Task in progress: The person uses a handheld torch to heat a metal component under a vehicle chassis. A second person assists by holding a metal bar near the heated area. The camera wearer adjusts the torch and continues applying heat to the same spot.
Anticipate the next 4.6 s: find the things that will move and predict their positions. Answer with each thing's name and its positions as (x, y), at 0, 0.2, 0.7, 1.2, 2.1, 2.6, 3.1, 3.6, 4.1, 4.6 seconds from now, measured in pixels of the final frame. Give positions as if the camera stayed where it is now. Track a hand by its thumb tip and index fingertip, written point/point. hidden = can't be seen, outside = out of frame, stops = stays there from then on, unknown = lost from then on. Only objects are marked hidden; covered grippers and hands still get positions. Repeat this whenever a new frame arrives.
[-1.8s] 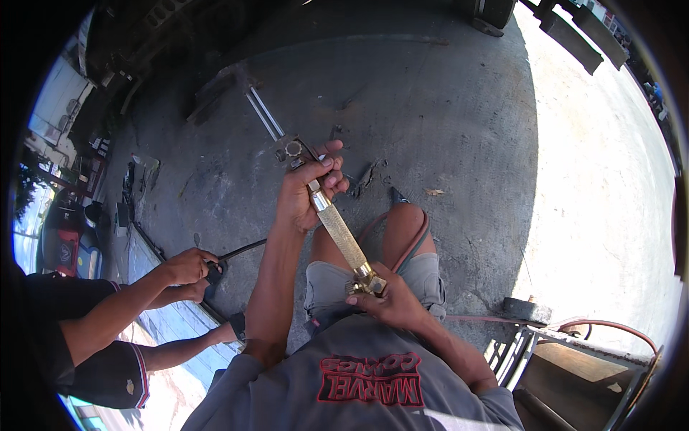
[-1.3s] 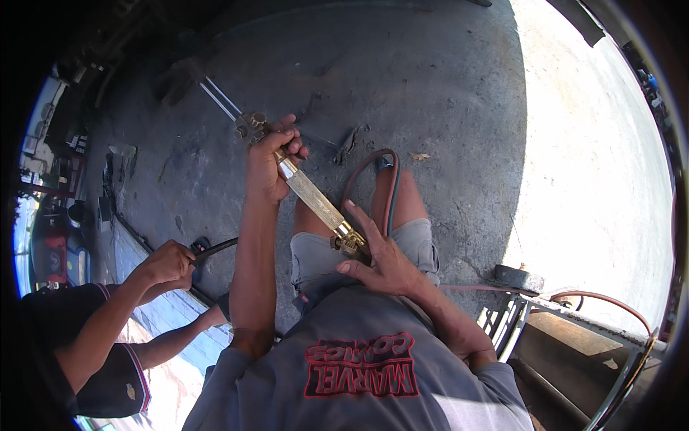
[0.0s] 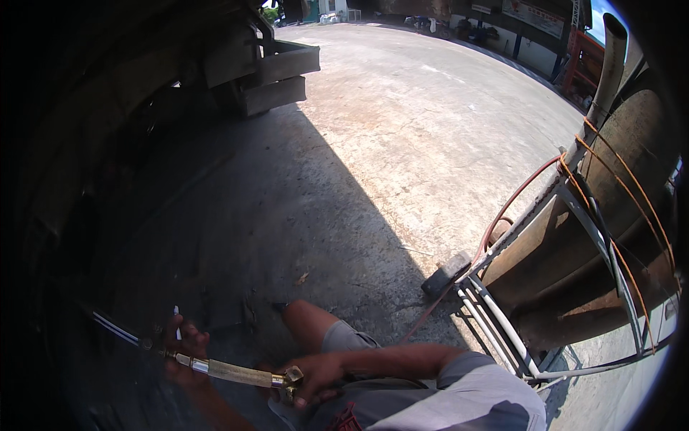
brass torch handle: (240, 374) (244, 371) (233, 379) (246, 386) (240, 356) (262, 349) (283, 356) (280, 355) (288, 355) (287, 360)
torch cutting attachment with steel tubes: (118, 331) (127, 332) (103, 344) (117, 342) (118, 300) (177, 315) (218, 332) (223, 341) (230, 339) (248, 327)
white cigarette: (178, 323) (184, 330) (176, 336) (166, 342) (168, 369) (179, 410) (234, 407) (216, 411) hidden hidden
red and black twin gas hose: (255, 324) (254, 326) (260, 318) (245, 340) (219, 377) (230, 356) (240, 350) (240, 358) (256, 352) (257, 349)
left hand: (169, 352)/(173, 311) (177, 355)/(180, 320) (154, 376)/(160, 329) (176, 360)/(167, 321) (167, 372)/(168, 352) (194, 408)/(185, 394) (239, 409)/(238, 406) (228, 415)/(215, 407) unknown
right hand: (301, 410)/(286, 399) (292, 405)/(280, 393) (278, 403)/(259, 383) (300, 412)/(281, 396) (291, 402)/(270, 382) (298, 381)/(294, 369) (306, 378)/(320, 375) (305, 375)/(318, 371) (309, 372)/(322, 370) (300, 388)/(314, 386)

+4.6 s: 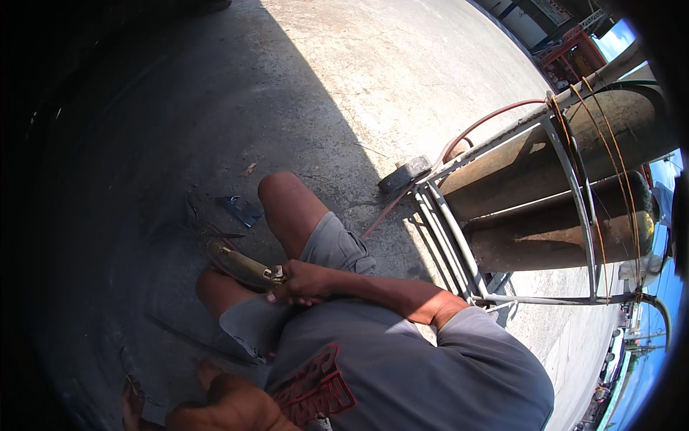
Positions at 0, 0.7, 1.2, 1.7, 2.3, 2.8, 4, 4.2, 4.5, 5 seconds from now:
brass torch handle: (250, 266) (275, 245) (273, 230) (267, 230) (268, 238) (234, 264) (258, 231) (231, 251) (208, 268) (202, 261)
torch cutting attachment with steel tubes: (199, 228) (217, 198) (215, 186) (208, 192) (200, 215) (156, 256) (183, 199) (142, 238) (96, 257) (81, 233)
red and black twin gas hose: (212, 256) (224, 225) (219, 211) (219, 211) (200, 229) (191, 240) (198, 226) (230, 269) (194, 233) hidden
left hand: outside outside (156, 255)/(139, 247) (215, 332)/(209, 332) (225, 333)/(224, 332) (174, 275)/(180, 269) (190, 241)/(196, 239) (174, 251)/(187, 226) (143, 255)/(146, 245) (127, 268)/(130, 238)
right hand: (270, 300)/(282, 296) (289, 284)/(296, 279) (287, 264)/(301, 265) (282, 263)/(294, 263) (293, 266)/(302, 266) (270, 289)/(282, 283) (288, 268)/(291, 259) (276, 284)/(273, 273) (264, 301)/(252, 286) (250, 289)/(240, 266)

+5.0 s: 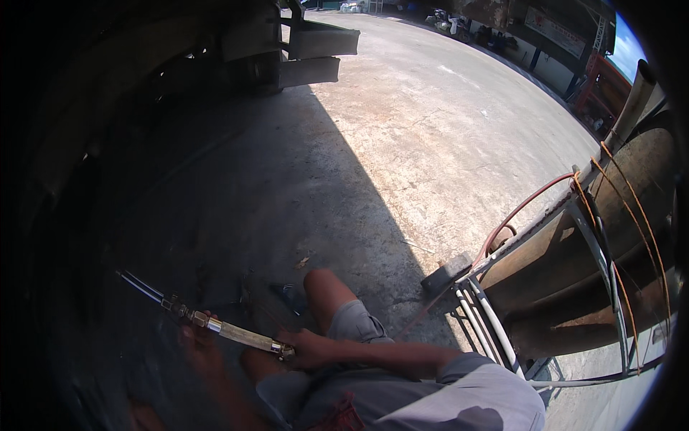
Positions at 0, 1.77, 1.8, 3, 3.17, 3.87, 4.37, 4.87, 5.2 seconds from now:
brass torch handle: (245, 337) (244, 344) (244, 341) (247, 344) (251, 346) (234, 352) (227, 359) (218, 354) (207, 356)
torch cutting attachment with steel tubes: (145, 289) (119, 290) (119, 290) (128, 285) (125, 291) (94, 351) (101, 380) (108, 402) (96, 416)
red and black twin gas hose: hidden hidden hidden hidden hidden (233, 281) (227, 273) (228, 266) (224, 267)
left hand: (181, 327)/(187, 304) (179, 295)/(179, 280) (179, 291)/(177, 278) (187, 329)/(186, 308) (197, 337)/(198, 309) (192, 361)/(171, 338) (201, 371)/(174, 348) (196, 371)/(170, 349) (184, 369)/(154, 352)
right hand: (283, 366)/(278, 347) (287, 386)/(273, 366) (286, 378)/(274, 358) (284, 376)/(277, 357) (289, 379)/(278, 358) (264, 362)/(247, 340) (249, 367)/(234, 347) (237, 352)/(222, 337) (227, 348)/(210, 334)

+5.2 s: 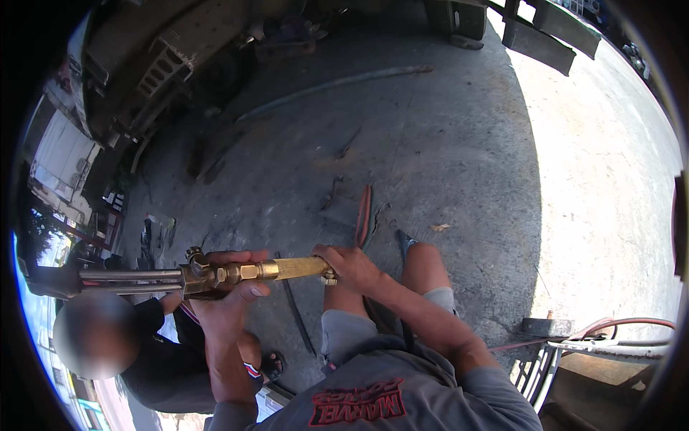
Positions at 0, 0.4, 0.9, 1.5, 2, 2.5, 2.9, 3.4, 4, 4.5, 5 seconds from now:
brass torch handle: (298, 267) (310, 278) (309, 284) (308, 288) (302, 278) (293, 272) (290, 273) (293, 270) (296, 266) (299, 263) (302, 254)
torch cutting attachment with steel tubes: (138, 281) (169, 271) (165, 276) (180, 253) (171, 214) (150, 203) (155, 195) (162, 187) (162, 175) (169, 168) (184, 148)
red and black twin gas hose: (367, 196) (372, 197) (367, 202) (364, 209) (362, 215) (356, 214) (355, 215) (356, 211) (360, 207) stops
left hand: (266, 280)/(244, 249) (271, 286)/(264, 255) (275, 294)/(255, 263) (288, 297)/(274, 265) (274, 284)/(257, 242) (248, 289)/(242, 235) (253, 281)/(240, 228) (254, 270)/(245, 226) (259, 259)/(249, 222) (262, 253)/(249, 213) (257, 241)/(244, 198)
right hand: (322, 269)/(316, 250) (334, 290)/(328, 267) (329, 299)/(319, 274) (316, 302)/(315, 281) (307, 299)/(314, 276) (292, 294)/(298, 270) (290, 297)/(299, 272) (290, 294)/(300, 267) (295, 289)/(302, 265) (299, 285)/(307, 262) (303, 283)/(312, 259)

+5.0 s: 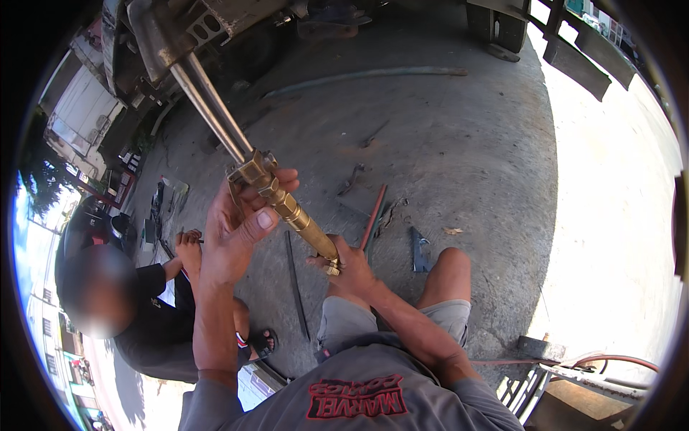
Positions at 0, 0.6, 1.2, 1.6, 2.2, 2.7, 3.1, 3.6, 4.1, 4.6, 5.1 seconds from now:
brass torch handle: (313, 236) (308, 245) (374, 261) (428, 263) (413, 260) (388, 253) (373, 256) (357, 266) (359, 262) (360, 253) (349, 244)
torch cutting attachment with steel tubes: (212, 110) (172, 147) (210, 167) (311, 274) (318, 285) (304, 291) (304, 291) (304, 291) (304, 291) (304, 291) hidden
curved copper torch tip with brass nut: (188, 235) (188, 235) (188, 235) (188, 235) (188, 235) (230, 226) (240, 203) (277, 201) (295, 199) (285, 190) (250, 150)
red and black twin gas hose: (381, 196) (380, 194) (371, 224) (365, 220) (358, 221) (362, 224) (350, 231) (367, 223) (370, 224) (371, 227) hidden
left hand: (275, 213)/(266, 169) (260, 228)/(247, 140) (255, 196)/(251, 190) (323, 293)/(321, 293) (327, 305)/(323, 302) (253, 234)/(242, 230) (259, 215)/(256, 216) (292, 190)/(303, 191) (314, 193)/(326, 191) (313, 197)/(320, 170) (283, 161)/(335, 145)
right hand: (310, 265)/(323, 242) (314, 270)/(324, 248) (364, 301)/(373, 296) (408, 304)/(415, 300) (399, 304)/(407, 297) (378, 301)/(389, 294) (366, 304)/(376, 294) (360, 316)/(372, 297) (359, 312)/(373, 296) (355, 305)/(367, 287) (345, 309)/(352, 282)

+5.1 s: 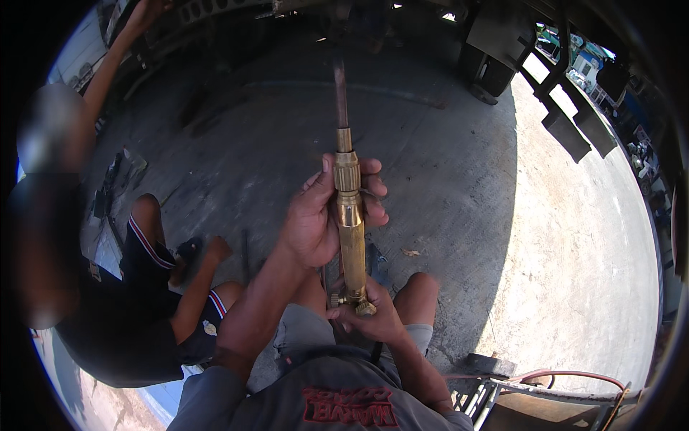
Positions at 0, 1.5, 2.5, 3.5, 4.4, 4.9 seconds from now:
brass torch handle: (352, 250) (356, 248) (344, 245) (342, 246) (333, 250) (335, 249)
curved copper torch tip with brass nut: (343, 135) (358, 120) (337, 128) (349, 132) (357, 121) (357, 121)
red and black twin gas hose: hidden (334, 270) hidden (323, 283) (314, 303) (313, 305)
left hand: (312, 154)/(366, 153) (305, 146)/(371, 160) (297, 150)/(349, 154) (298, 158)/(343, 153) (282, 152)/(337, 148) (277, 158)/(333, 153)

